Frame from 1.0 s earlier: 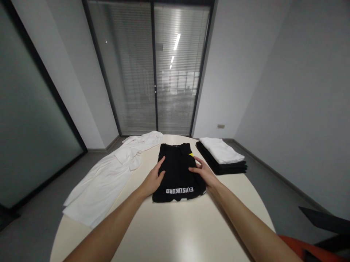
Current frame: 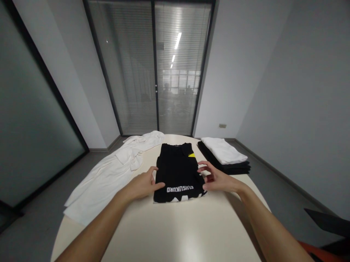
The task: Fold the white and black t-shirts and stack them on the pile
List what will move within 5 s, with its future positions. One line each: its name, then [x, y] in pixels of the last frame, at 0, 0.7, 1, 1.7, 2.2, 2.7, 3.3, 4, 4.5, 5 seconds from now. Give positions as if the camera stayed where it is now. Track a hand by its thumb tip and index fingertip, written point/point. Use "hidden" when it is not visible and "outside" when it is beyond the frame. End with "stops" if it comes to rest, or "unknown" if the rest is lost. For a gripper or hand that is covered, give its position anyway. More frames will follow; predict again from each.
black t-shirt with yellow and white print: [178, 173] [179, 173] [179, 173] [176, 181] [176, 205] stops
left hand: [163, 185]/[159, 172] [163, 187]/[167, 181] [161, 196]/[168, 191] [154, 215]/[159, 213] [166, 192]/[168, 187] [158, 193]/[163, 189] [160, 194]/[171, 192] [169, 184]/[173, 181] [161, 176]/[161, 166] [158, 176]/[156, 168]
right hand: [204, 187]/[197, 164] [207, 194]/[200, 189] [200, 198]/[202, 195] [198, 212]/[195, 212] [180, 219]/[188, 221] [191, 200]/[191, 193] [193, 203]/[185, 174] [192, 193]/[186, 178] [192, 180]/[191, 172] [193, 176]/[196, 175]

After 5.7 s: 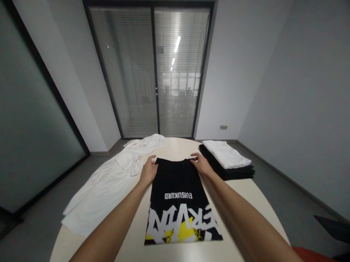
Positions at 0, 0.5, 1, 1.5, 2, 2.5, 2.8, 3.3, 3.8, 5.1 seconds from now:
black t-shirt with yellow and white print: [179, 201] [179, 199] [178, 200] [179, 197] [179, 199] [179, 199] [179, 199] [179, 199] [177, 191] [179, 205]
left hand: [157, 165]/[156, 157] [163, 172]/[161, 161] [179, 196]/[177, 178] [196, 254]/[203, 218] [161, 180]/[162, 171] [158, 173]/[158, 165] [160, 166]/[157, 159] [158, 167]/[162, 162] [158, 154]/[158, 152] [170, 190]/[171, 178]

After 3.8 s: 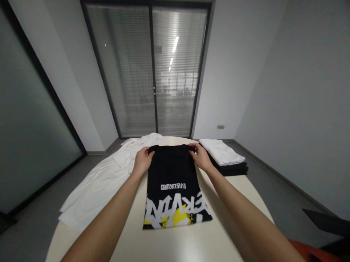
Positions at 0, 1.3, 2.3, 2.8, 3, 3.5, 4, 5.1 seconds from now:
black t-shirt with yellow and white print: [174, 187] [175, 200] [169, 202] [177, 202] [176, 203] [176, 202] [177, 201] [190, 200]
left hand: [155, 152]/[155, 150] [166, 185]/[168, 174] [157, 179]/[156, 184] [167, 189]/[169, 180] [168, 194]/[172, 181] [170, 202]/[174, 182] [168, 188]/[170, 178] [184, 214]/[188, 190]
right hand: [190, 151]/[188, 146] [183, 189]/[180, 181] [185, 220]/[178, 211] [192, 197]/[191, 195] [186, 220]/[182, 211] [191, 219]/[192, 215] [186, 187]/[195, 194] [192, 179]/[199, 182]

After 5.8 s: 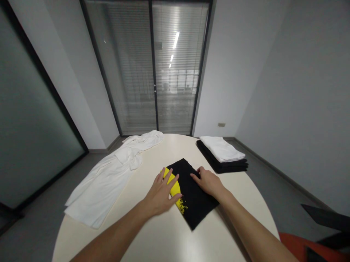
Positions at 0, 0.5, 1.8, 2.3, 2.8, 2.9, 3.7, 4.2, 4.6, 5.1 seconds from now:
black t-shirt with yellow and white print: [190, 193] [190, 193] [200, 165] [214, 134] [219, 145] [219, 146] [222, 147] stops
white t-shirt: [111, 172] [111, 172] [111, 172] [111, 172] [111, 172] [111, 172] [112, 169] [129, 179] [137, 190] [137, 191]
right hand: [192, 174]/[198, 174] [192, 174]/[197, 174] [199, 148]/[199, 150] [215, 120]/[217, 122] [220, 135]/[224, 132] [216, 138]/[218, 136] [181, 166]/[180, 166] [179, 169]/[175, 165] [179, 172]/[176, 173] [182, 169]/[181, 170]

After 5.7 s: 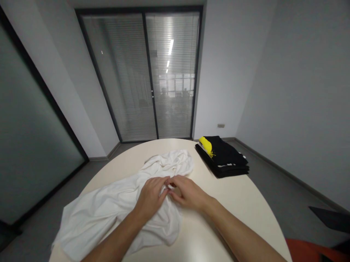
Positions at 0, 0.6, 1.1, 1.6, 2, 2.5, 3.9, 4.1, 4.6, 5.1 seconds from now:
white t-shirt: [134, 202] [134, 203] [129, 209] [132, 207] [140, 203] [140, 207] [148, 181] [150, 179] [152, 178] [160, 175]
left hand: [167, 188]/[170, 179] [145, 173]/[144, 163] [159, 177]/[161, 178] [150, 169]/[151, 171] [151, 170]/[146, 161] [156, 182]/[159, 172] [137, 168]/[131, 159] [150, 179]/[144, 168] [140, 169]/[140, 169] [151, 182]/[153, 174]
right hand: [173, 191]/[168, 184] [186, 175]/[182, 173] [179, 187]/[176, 172] [190, 178]/[186, 176] [190, 166]/[187, 170] unknown

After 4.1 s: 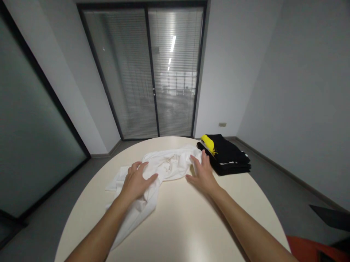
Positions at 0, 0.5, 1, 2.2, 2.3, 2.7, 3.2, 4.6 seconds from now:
white t-shirt: [153, 175] [155, 174] [163, 172] [169, 168] [169, 169] [161, 173] [170, 180] [171, 171]
left hand: [153, 176]/[147, 164] [143, 165]/[143, 165] [154, 178]/[156, 170] [150, 162]/[150, 161] [149, 162]/[148, 160] [123, 159]/[122, 158] [155, 182]/[158, 167] [158, 193]/[161, 183]
right hand: [188, 174]/[191, 158] [196, 163]/[194, 163] [190, 175]/[186, 171] [182, 177]/[181, 167] [180, 183]/[176, 171] [199, 165]/[194, 156] [192, 181]/[184, 175] [187, 190]/[184, 191]

